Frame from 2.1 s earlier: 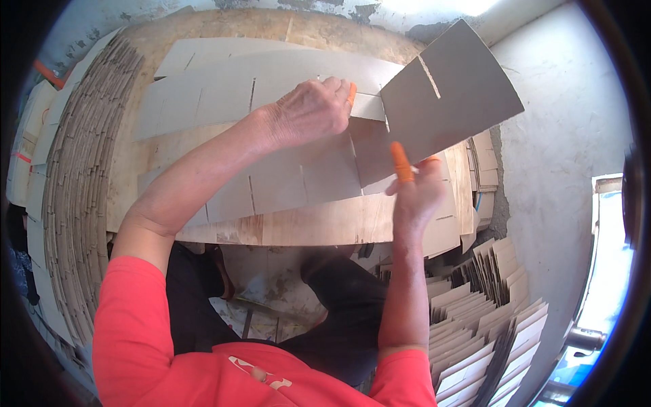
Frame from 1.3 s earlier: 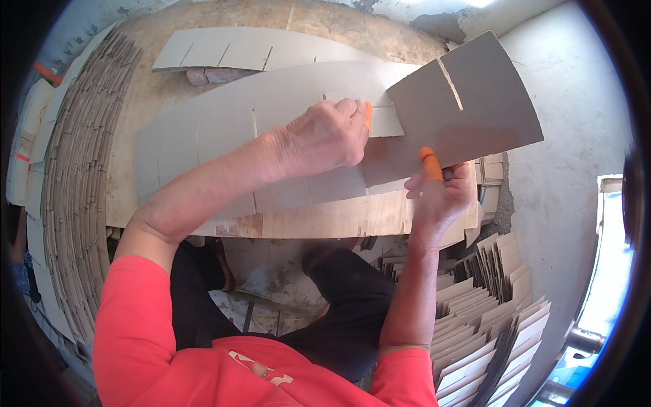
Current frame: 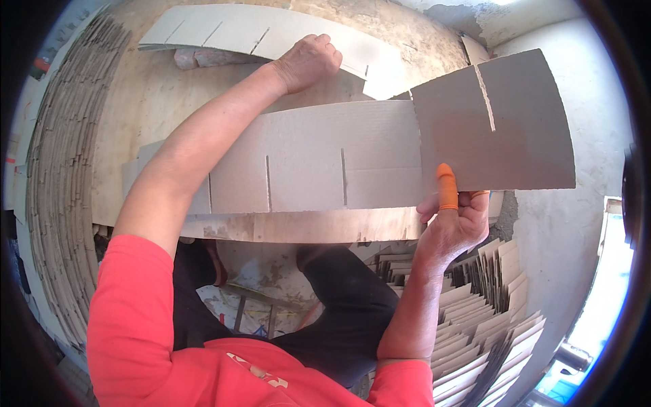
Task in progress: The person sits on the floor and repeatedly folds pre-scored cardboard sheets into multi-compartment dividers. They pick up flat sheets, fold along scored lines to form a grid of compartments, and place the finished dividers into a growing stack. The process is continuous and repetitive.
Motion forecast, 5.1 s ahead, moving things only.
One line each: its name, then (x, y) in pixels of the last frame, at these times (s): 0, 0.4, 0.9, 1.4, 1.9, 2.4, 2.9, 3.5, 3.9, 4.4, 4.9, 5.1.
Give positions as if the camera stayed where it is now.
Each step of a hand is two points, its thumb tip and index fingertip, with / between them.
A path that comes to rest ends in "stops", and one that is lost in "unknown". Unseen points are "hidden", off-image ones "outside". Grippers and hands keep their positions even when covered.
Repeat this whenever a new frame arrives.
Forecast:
short slotted cardboard strip: (478, 134) (490, 136) (467, 106) (402, 96) (349, 186) (367, 205) (332, 244) stops
long slotted cardboard strip: hidden hidden hidden (252, 244) (239, 214) (259, 217) (254, 238) (239, 216) (244, 208) (249, 202) stops
long slotted cardboard strip: (290, 161) (285, 160) (269, 158) (259, 161) (249, 153) (235, 149) stops
long slotted cardboard strip: (270, 33) (269, 20) (245, 27) (234, 79) (222, 117) (232, 109) (221, 102) (221, 102) (221, 102) (225, 103) (223, 99) (223, 96)
short slotted cardboard strip: hidden hidden hidden hidden hidden (454, 194) (458, 185) (424, 277) (328, 261) (305, 230) (298, 204) (292, 199)
left hand: (317, 64)/(318, 63) (330, 34)/(340, 26) (339, 26)/(354, 13) (297, 92)/(305, 90) (272, 122)/(262, 104) (352, 173)/(342, 158) (228, 217)/(221, 179) (230, 229)/(226, 212) (234, 234)/(228, 219) (221, 116)/(217, 93) (222, 105)/(221, 97) (222, 103)/(217, 99)
right hand: (446, 171)/(454, 171) (453, 176)/(456, 178) (411, 170)/(422, 186) (419, 156)/(419, 151) (388, 133)/(392, 125) (415, 239)/(440, 225) (441, 228)/(451, 231) (457, 268)/(510, 225) (400, 264)/(434, 224) (382, 258)/(412, 221) (370, 257)/(393, 213) (372, 256)/(391, 218)

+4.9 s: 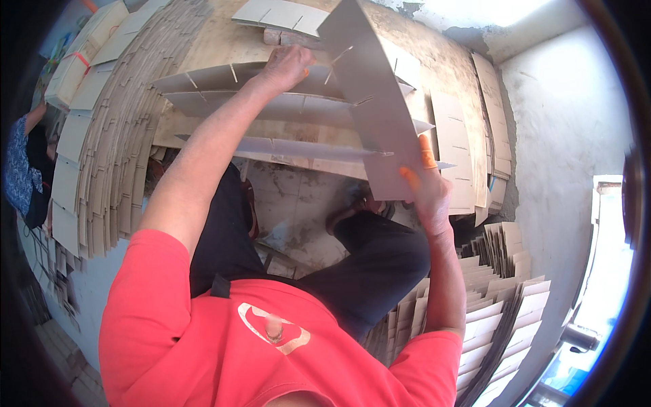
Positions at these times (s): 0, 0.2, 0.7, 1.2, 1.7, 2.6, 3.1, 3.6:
long slotted cardboard strip: (285, 77) (285, 76) (288, 73) (279, 64) stops
short slotted cardboard strip: (374, 102) (372, 98) (361, 102) (360, 112) stops
short slotted cardboard strip: hidden hidden hidden (455, 131) (457, 141) (343, 92) (313, 102) (316, 97)
left hand: (304, 70)/(304, 64) (303, 69)/(300, 64) (306, 67)/(306, 62) (308, 62)/(307, 45) (268, 102)/(269, 79) (284, 146)/(284, 138) (288, 142)/(285, 137) (288, 138)/(286, 134)
right hand: (404, 174)/(420, 138) (406, 173)/(420, 138) (392, 174)/(399, 133) (432, 159)/(449, 143) (453, 192)/(457, 193) (395, 148)/(401, 116) (348, 158)/(349, 120) (349, 151)/(347, 123)

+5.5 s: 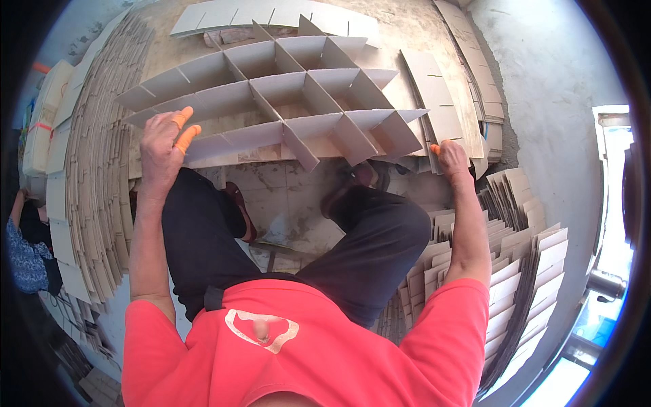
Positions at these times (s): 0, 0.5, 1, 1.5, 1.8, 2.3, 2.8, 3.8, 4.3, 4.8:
long slotted cardboard strip: (273, 136) (273, 136) (238, 145) (229, 145) (230, 147) (230, 135) (265, 128) (265, 128) (219, 138) (190, 146)
short slotted cardboard strip: (432, 97) (470, 90) (193, 84) (192, 87) (196, 89) (208, 96) (211, 101) stops
short slotted cardboard strip: hidden (425, 107) (425, 107) (425, 107) (425, 107) (425, 107) (425, 107) (458, 87) (211, 75) (168, 96)
left hand: (196, 130)/(189, 109) (197, 152)/(184, 125) (201, 148)/(199, 140) (195, 145)/(198, 145) (203, 141)/(201, 140) (206, 136)/(204, 134) (202, 148)/(195, 131) (193, 149)/(182, 120) (177, 148)/(174, 133) (177, 143)/(175, 137)
right hand: (434, 148)/(444, 153) (471, 128)/(476, 121) (290, 111)/(302, 110) (256, 102)/(250, 77) (256, 111)/(257, 101) (243, 124)/(233, 108) (403, 84)/(423, 70) (458, 133)/(470, 128) (237, 107)/(245, 28) (184, 115)/(177, 68)

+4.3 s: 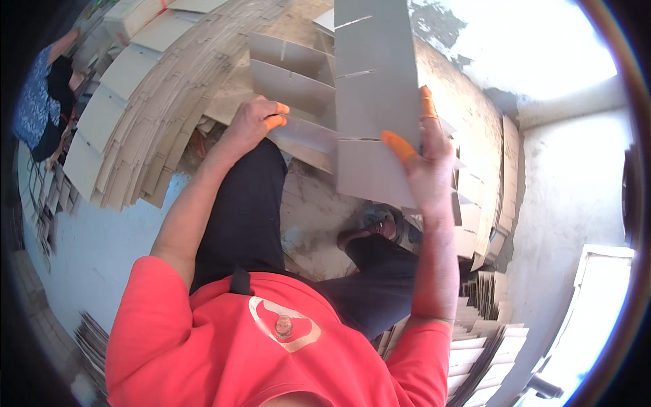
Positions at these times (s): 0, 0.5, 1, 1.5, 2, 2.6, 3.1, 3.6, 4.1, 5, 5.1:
long slotted cardboard strip: (320, 138) (291, 128) (286, 126) (292, 136) (328, 143) (349, 144) (351, 124) (163, 14) (188, 31) hidden hidden
long slotted cardboard strip: (315, 98) (315, 98) (315, 98) (315, 98) (315, 98) (356, 104) hidden hidden hidden hidden hidden
long slotted cardboard strip: (310, 61) (310, 61) (310, 61) (310, 61) (310, 61) (355, 71) hidden hidden hidden hidden hidden
short slotted cardboard strip: (376, 97) (318, 79) (311, 72) (300, 73) (297, 76) (299, 90) hidden hidden hidden hidden hidden
short slotted cardboard strip: (473, 191) (473, 191) (473, 191) (473, 191) (473, 191) (473, 191) (473, 191) (473, 191) (473, 191) (490, 184) (504, 181)
left hand: (281, 122)/(286, 108) (286, 119)/(286, 113) (287, 114)/(284, 115) (290, 116)/(289, 113) (288, 111)/(289, 109) (302, 127)/(315, 80) (328, 100)/(335, 90) (215, 20)/outside (220, 52)/(218, 27) (387, 109)/(391, 89) (405, 109)/(411, 87)
right hand: (390, 137)/(429, 92) (328, 106)/(345, 67) (318, 100)/(338, 58) (309, 116)/(314, 91) (307, 112)/(309, 84) (373, 88)/(405, 72) (377, 145)/(379, 134) (467, 174)/(481, 163) (452, 221)/(465, 224) (472, 223)/(477, 234) (488, 221)/(490, 231)

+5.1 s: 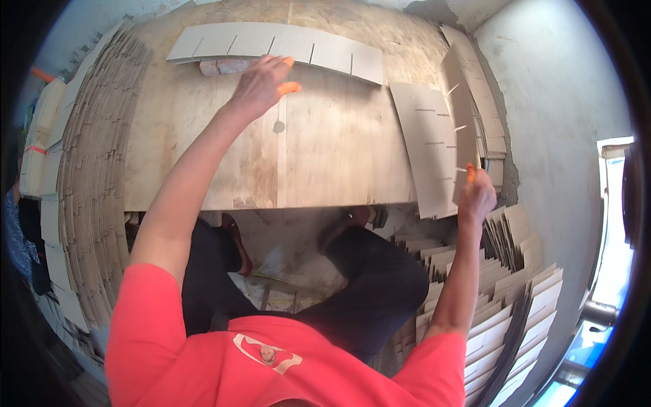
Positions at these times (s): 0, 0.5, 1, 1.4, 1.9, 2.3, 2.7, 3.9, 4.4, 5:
short slotted cardboard strip: (463, 114) (457, 90) (425, 86) (430, 78) (426, 78) (421, 76) (421, 73) (433, 87) (439, 93) (437, 86)
long slotted cardboard strip: (277, 42) (279, 45) (280, 50) (270, 89) (278, 145) (282, 144) (277, 144) hidden hidden hidden
long slotted cardboard strip: hidden hidden hidden (284, 43) (284, 43) (278, 46) (277, 39) (291, 120) (301, 120) (296, 122)
long slotted cardboard strip: hidden hidden hidden hidden hidden hidden (340, 69) (340, 69) (278, 38) (278, 28)
left hand: (296, 90)/(289, 61) (310, 68)/(312, 62) (317, 73)/(328, 64) (320, 95)/(334, 81) (344, 122)/(342, 90) (318, 69)/(320, 66) (324, 58)/(326, 50) (334, 82)/(323, 57) (324, 54)/(318, 53) (323, 28)/(328, 22)
right hand: (468, 166)/(474, 177) (460, 136)/(462, 138) (410, 125)/(409, 124) (400, 124)/(399, 123) (389, 127)/(390, 130) (382, 130)/(385, 135) (378, 134)/(382, 138) (423, 124)/(426, 129) (427, 130)/(431, 133) (420, 126)/(423, 130)

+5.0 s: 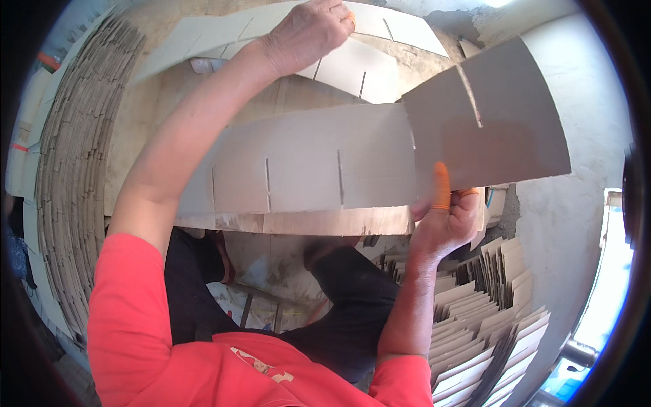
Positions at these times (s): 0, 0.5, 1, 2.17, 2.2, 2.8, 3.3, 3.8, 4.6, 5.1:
short slotted cardboard strip: (470, 127) (437, 94) (400, 101) (356, 207) stops
long slotted cardboard strip: hidden hidden (230, 253) (259, 190) (259, 190) (259, 190) (245, 211) (241, 207) stops
long slotted cardboard strip: (290, 163) (239, 177) (215, 221) (249, 152) (249, 152) (249, 152) (249, 152) (226, 152) (232, 160) (235, 156)
long slotted cardboard strip: (285, 22) (223, 28) (194, 88) (233, 109) stops
short slotted cardboard strip: (449, 207) (449, 207) (449, 207) (449, 207) (449, 207) (513, 179) (336, 183) (323, 171) (319, 177) (292, 176)
left hand: (339, 29)/(346, 23) (310, 27)/(315, 18) (299, 92)/(310, 81) (231, 122)/(229, 90) (229, 129)/(226, 96) (227, 198)/(225, 178) (230, 212)/(229, 205) (220, 145)/(221, 137) (218, 153)/(219, 149) (227, 156)/(227, 145)
right hand: (439, 168)/(441, 174) (392, 166)/(405, 168) (396, 164)/(405, 168) (414, 234)/(443, 220) (412, 235)/(438, 222) (494, 228)/(510, 204) (417, 262)/(428, 219) (399, 257)/(401, 216) (404, 261)/(409, 224) (369, 249)/(360, 215)

